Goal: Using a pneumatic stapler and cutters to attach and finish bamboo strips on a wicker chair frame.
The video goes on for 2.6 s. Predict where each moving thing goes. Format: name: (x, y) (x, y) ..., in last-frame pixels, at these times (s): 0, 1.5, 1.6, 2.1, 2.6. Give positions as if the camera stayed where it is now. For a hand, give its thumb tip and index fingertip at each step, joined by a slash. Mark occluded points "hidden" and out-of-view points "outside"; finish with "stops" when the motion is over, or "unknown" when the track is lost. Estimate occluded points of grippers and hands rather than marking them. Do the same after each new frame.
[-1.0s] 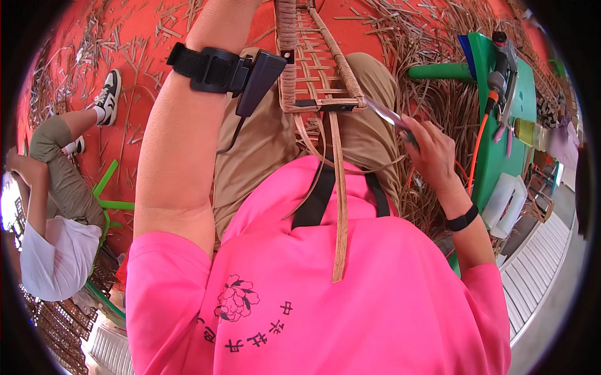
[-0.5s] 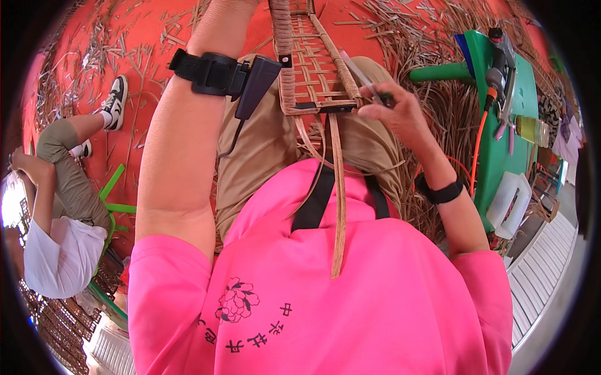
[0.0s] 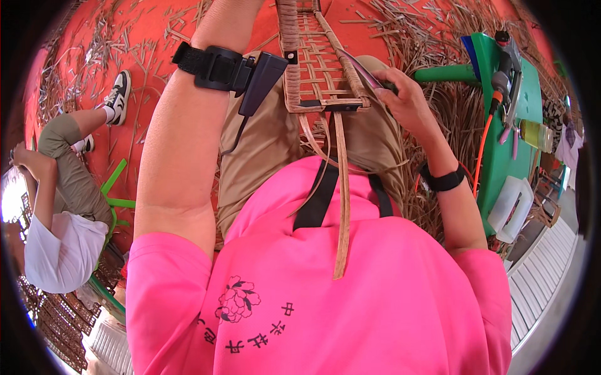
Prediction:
woven wicker chair frame: (312, 47) (308, 10) (312, 11) (309, 28) (321, 33)
knife with dark green handle: (370, 75) (404, 84) (479, 116) (496, 119) hidden
right hand: (376, 89)/(374, 75) (409, 103)/(418, 83) (471, 120)/(477, 115) (484, 122)/(505, 114) (353, 105)/(348, 95)

